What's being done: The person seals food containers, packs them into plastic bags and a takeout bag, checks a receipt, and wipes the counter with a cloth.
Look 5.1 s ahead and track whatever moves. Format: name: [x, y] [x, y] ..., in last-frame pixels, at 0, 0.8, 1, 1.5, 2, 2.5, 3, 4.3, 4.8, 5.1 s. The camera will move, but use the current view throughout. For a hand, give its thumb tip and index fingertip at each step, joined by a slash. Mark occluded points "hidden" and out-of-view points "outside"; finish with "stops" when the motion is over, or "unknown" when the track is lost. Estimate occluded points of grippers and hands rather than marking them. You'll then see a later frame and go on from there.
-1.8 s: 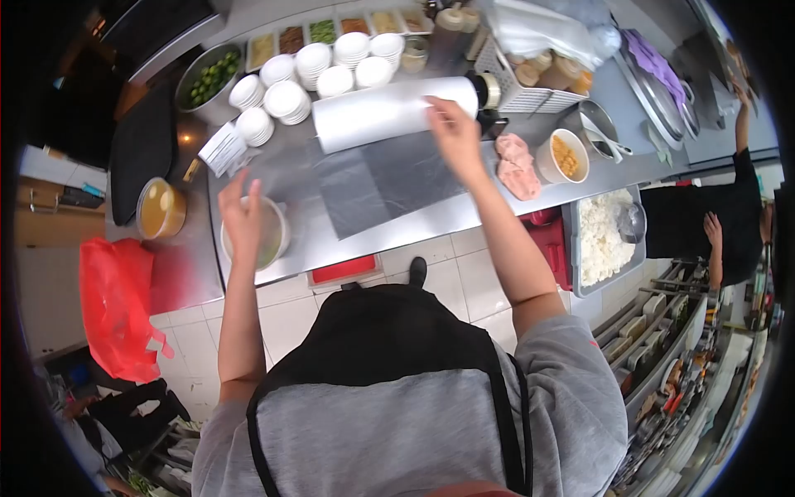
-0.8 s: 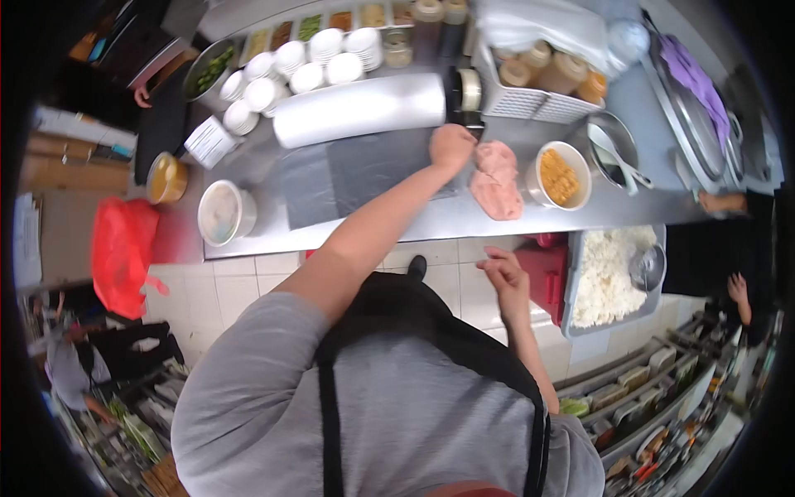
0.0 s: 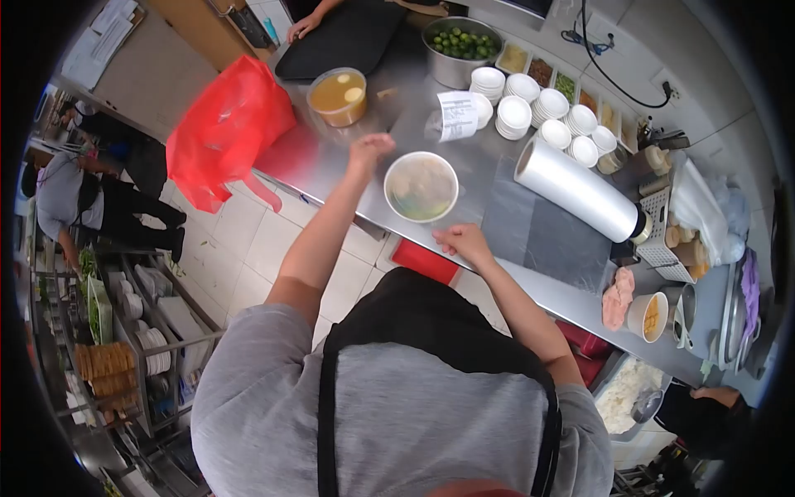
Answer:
left hand: [391, 140]/[389, 136] [401, 155]/[396, 152] [373, 125]/[370, 123] [367, 121]/[364, 115] [346, 125]/[345, 119] [314, 129]/[313, 128] [341, 127]/[339, 124] unknown
right hand: [436, 231]/[440, 238] [477, 220]/[488, 211] [669, 115]/[669, 93] unknown

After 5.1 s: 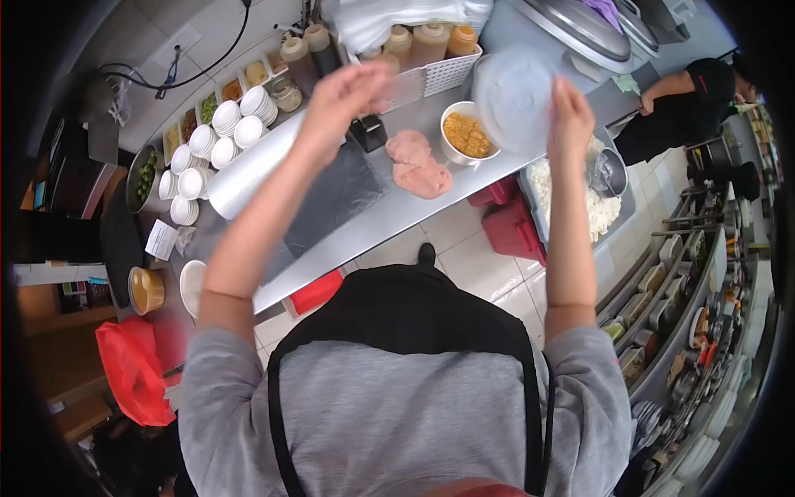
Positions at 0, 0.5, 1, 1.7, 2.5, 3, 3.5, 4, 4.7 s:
white paper bowl with orange food: [468, 134] [468, 134] [468, 134] [468, 134] [468, 134] [468, 134] [468, 134] [468, 134] [420, 153]
clear round plastic lid: [514, 102] [469, 132] [462, 146] [459, 145] [461, 143] [461, 143] [461, 143] [461, 143] [419, 150]
left hand: [384, 74]/[395, 69] [449, 105]/[443, 99] [440, 109]/[439, 109] [410, 113]/[413, 115] [363, 134]/[375, 134] [386, 132]/[380, 132] [435, 123]/[434, 123] [423, 129]/[424, 129] [385, 166]/[386, 149]
right hand: [555, 82]/[550, 78] [499, 115]/[498, 115] [481, 114]/[478, 112] [447, 105]/[445, 96] [413, 171]/[409, 172] [463, 215]/[464, 218] [488, 170]/[490, 168] [475, 152]/[471, 141] [459, 136]/[454, 137]

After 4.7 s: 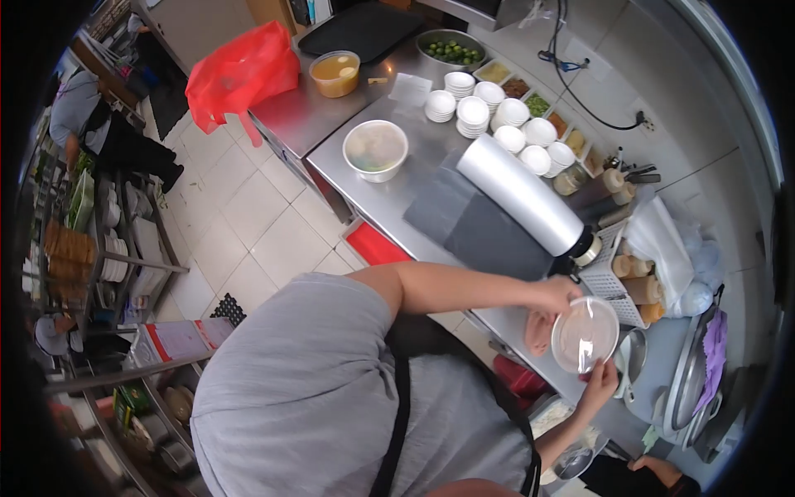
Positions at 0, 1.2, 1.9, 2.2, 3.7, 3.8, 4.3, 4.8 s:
white paper bowl with meat and greens: [375, 149] [352, 157] [290, 109] [283, 104] stops
white paper bowl with orange food: [584, 335] [356, 123] [281, 81] stops
clear plastic tub of yellow soup: [335, 73] [335, 73] [335, 73] [335, 73] [345, 87] [345, 86] [351, 93] [372, 146]
clear round plastic lid: [585, 334] [353, 116] [278, 74] stops
left hand: [566, 313]/[575, 306] [331, 139]/[330, 135] [273, 106]/[278, 107] [272, 117]/[274, 119] [325, 68]/[326, 67] [325, 68]/[327, 64] [327, 79]/[322, 79] [343, 129]/[340, 131]
right hand: [600, 355]/[596, 351] [389, 114]/[388, 126] [355, 114]/[357, 118] [351, 82]/[355, 80] [360, 85]/[366, 82] [360, 85]/[367, 81] [370, 90]/[376, 86] [398, 144]/[402, 136]

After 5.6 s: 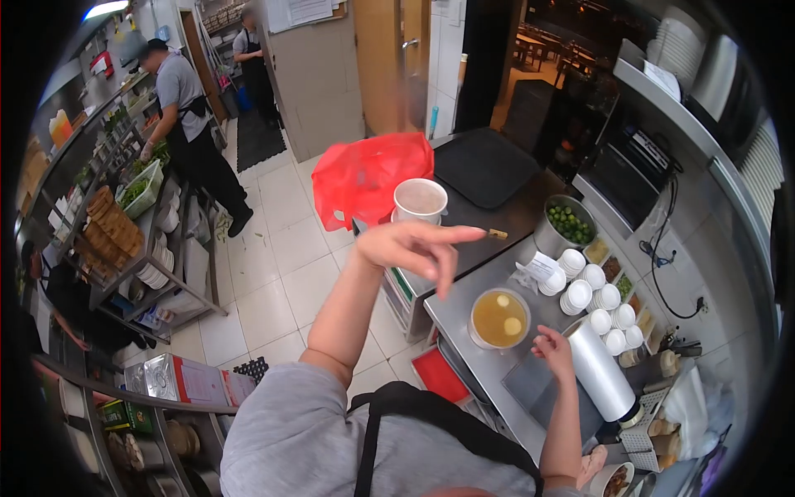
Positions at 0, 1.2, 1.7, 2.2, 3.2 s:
left hand: [448, 274]/[491, 235] [717, 406]/[737, 353] [740, 365]/[751, 279] unknown

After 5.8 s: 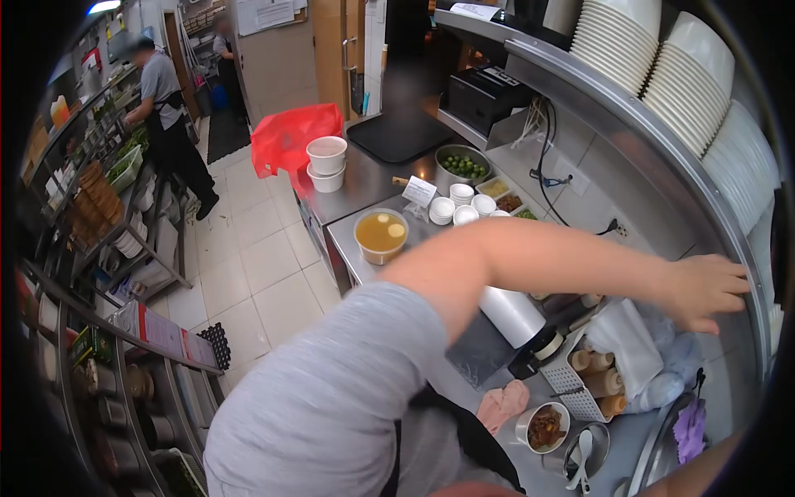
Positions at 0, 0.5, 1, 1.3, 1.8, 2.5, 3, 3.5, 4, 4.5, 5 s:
large clear round plastic lid: hidden [424, 271] [387, 243] [381, 229] stops
left hand: [714, 332]/[735, 305] [394, 251]/[407, 243] [356, 208]/[356, 203] [365, 212]/[364, 207] [365, 208]/[369, 209] [381, 202]/[383, 210] [378, 200]/[384, 198] [376, 208]/[386, 204] [380, 205]/[389, 198] [504, 365]/[508, 366] [532, 362]/[534, 371]

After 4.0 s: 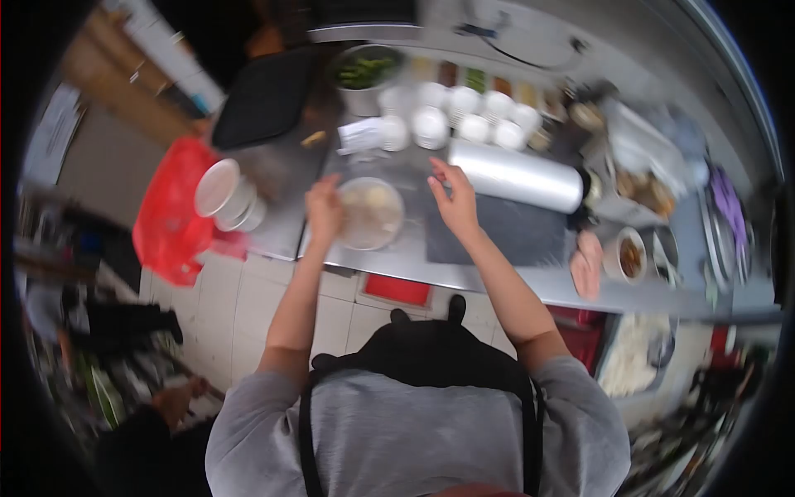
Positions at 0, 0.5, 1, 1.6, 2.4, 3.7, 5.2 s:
thin translucent plastic bag: hidden hidden hidden hidden hidden [685, 129] [657, 128]
left hand: [335, 190]/[336, 174] [581, 241]/[581, 237] [593, 217]/[596, 222] [523, 171]/[519, 159] [342, 198]/[344, 197] [386, 121]/[383, 123] [655, 103]/[650, 95]
right hand: [437, 178]/[438, 158] [595, 208]/[594, 210] [611, 320]/[605, 322] [552, 304]/[550, 301] [394, 235]/[404, 233] [689, 113]/[688, 107] [670, 131]/[671, 118]

